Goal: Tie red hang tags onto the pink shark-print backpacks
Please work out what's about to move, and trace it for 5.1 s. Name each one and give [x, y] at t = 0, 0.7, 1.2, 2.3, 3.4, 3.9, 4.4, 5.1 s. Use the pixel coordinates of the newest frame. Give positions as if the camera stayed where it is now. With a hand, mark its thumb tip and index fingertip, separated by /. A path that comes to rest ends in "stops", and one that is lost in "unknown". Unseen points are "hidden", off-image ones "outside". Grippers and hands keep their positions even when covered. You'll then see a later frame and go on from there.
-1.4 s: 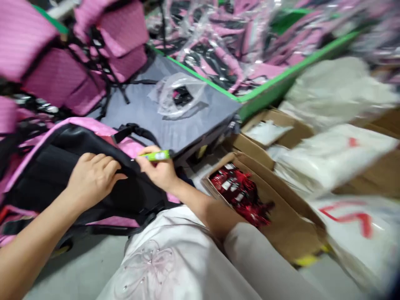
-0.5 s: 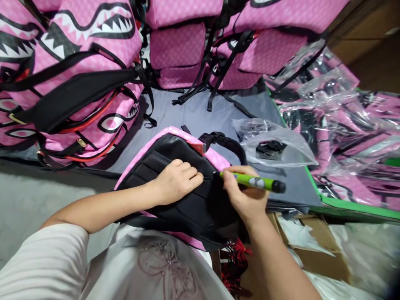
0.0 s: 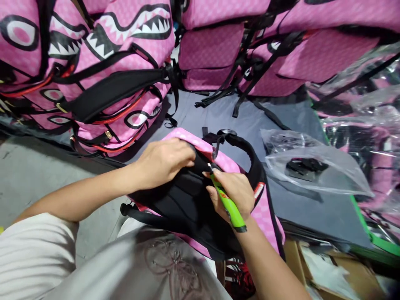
pink shark-print backpack: [197, 200] [194, 194] [193, 193] [190, 190] [193, 188] [192, 189] stops
green marker pen: [228, 203] [225, 200] [220, 166] [214, 156] [213, 166] [212, 166] stops
left hand: [192, 168]/[194, 161] [197, 165]/[231, 134] [199, 159]/[216, 127] [203, 159]/[227, 131] [206, 154]/[210, 132] [207, 155]/[210, 133] [207, 155]/[210, 133] [190, 157]/[207, 127]
right hand: [208, 185]/[211, 172] [209, 183]/[209, 171] [203, 163]/[221, 142] [208, 159]/[217, 143] [207, 168]/[203, 164] [207, 168]/[202, 164] [207, 168]/[202, 164] [202, 168]/[199, 162]

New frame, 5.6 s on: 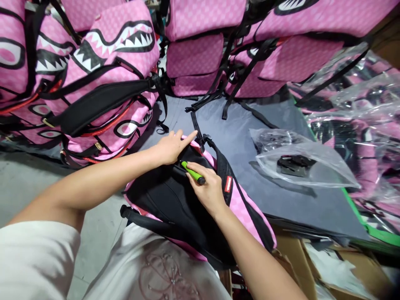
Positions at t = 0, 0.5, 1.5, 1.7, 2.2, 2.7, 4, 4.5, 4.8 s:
pink shark-print backpack: [191, 204] [198, 203] [184, 201] [185, 200] [186, 200] [184, 201] [179, 197] [184, 198] [184, 200]
green marker pen: [193, 172] [192, 176] [175, 167] [176, 167] [177, 167] [177, 168] hidden hidden hidden
clear plastic bag of black cards: [299, 163] [299, 163] [299, 163] [299, 163] [299, 163] [299, 163] [299, 163] [294, 169] [288, 172]
left hand: [175, 156]/[195, 131] [167, 157]/[188, 128] [165, 157]/[174, 132] stops
right hand: [189, 173]/[185, 166] [188, 176]/[184, 170] [174, 170]/[168, 165] [175, 171]/[168, 166] [173, 170]/[167, 165] [174, 170]/[168, 164] [265, 185]/[262, 182] [280, 172]/[275, 168] [278, 182]/[271, 182]

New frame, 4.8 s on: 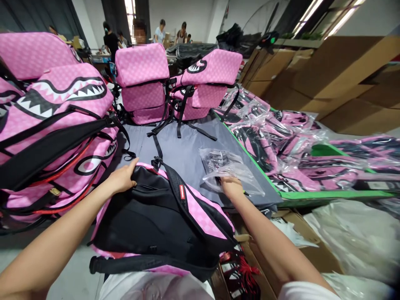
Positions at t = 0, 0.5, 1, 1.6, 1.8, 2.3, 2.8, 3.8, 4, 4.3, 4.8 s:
pink shark-print backpack: [159, 221] [158, 220] [149, 229] [150, 226] [149, 223] [148, 224] [153, 202] [127, 74] [177, 104] [179, 133] [184, 132]
green marker pen: hidden [242, 189] hidden hidden hidden hidden [195, 181] [289, 124] hidden hidden hidden
small black card with pink logo: hidden [221, 188] [159, 203] [144, 179] hidden hidden hidden hidden hidden hidden hidden
left hand: [135, 182]/[137, 158] [137, 181]/[137, 158] [161, 198]/[156, 197] [127, 199]/[114, 180] [127, 200]/[117, 183] [126, 198]/[117, 182] [126, 194]/[116, 181] unknown
right hand: [224, 180]/[220, 181] [225, 185]/[228, 188] [180, 201]/[171, 197] [154, 183]/[153, 183] [152, 190]/[150, 192] [138, 186]/[137, 186] [165, 187]/[163, 190] [261, 121]/[258, 120] [244, 129]/[244, 118] [227, 176]/[233, 166] [230, 171]/[241, 163]

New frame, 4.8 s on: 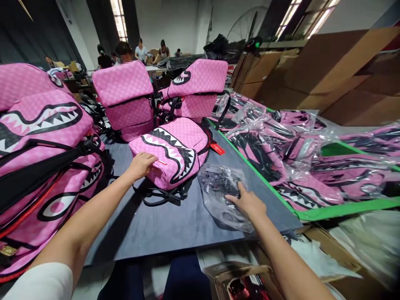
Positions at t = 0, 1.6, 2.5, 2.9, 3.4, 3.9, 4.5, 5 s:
pink shark-print backpack: [172, 152] [226, 157] stops
pink shark-print backpack: [41, 146] [41, 146] outside [125, 218] [125, 215] [128, 230] [118, 238] [127, 241]
green marker pen: hidden hidden [151, 196] [161, 226] [177, 269] [222, 295] [141, 296] [172, 269]
clear plastic bag of black cards: [225, 196] [155, 203] [146, 197] hidden hidden hidden hidden hidden
left hand: [153, 167]/[158, 161] [153, 169]/[148, 151] unknown
right hand: [231, 193]/[242, 182] [161, 195]/[163, 187] [134, 198]/[143, 182] [143, 256]/[150, 243] [158, 273]/[156, 253] [192, 276]/[191, 245] [144, 273]/[142, 264] [164, 261]/[172, 238]

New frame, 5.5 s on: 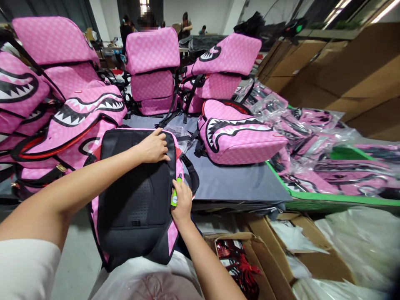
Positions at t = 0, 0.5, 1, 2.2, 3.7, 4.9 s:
pink shark-print backpack: [138, 193] [138, 188] [138, 178] [139, 185] [134, 213] [135, 203]
green marker pen: [176, 192] [195, 185] [185, 180] [184, 179] [145, 193] [148, 177]
left hand: [170, 164]/[162, 159] [164, 178]/[166, 171] [165, 179]/[163, 177] [166, 179]/[163, 174] [134, 171]/[138, 146] [138, 171]/[140, 146]
right hand: [174, 194]/[172, 182] [185, 179]/[186, 177] [175, 177]/[175, 179] [174, 175]/[174, 177] [136, 192]/[129, 184] [141, 179]/[139, 175]

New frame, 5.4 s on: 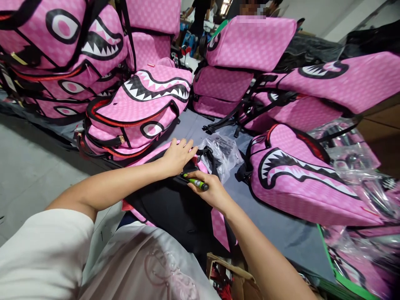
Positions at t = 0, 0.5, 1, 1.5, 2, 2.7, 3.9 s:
pink shark-print backpack: [178, 200] [176, 200] [175, 202] [174, 201] [174, 201] [170, 200] [178, 204]

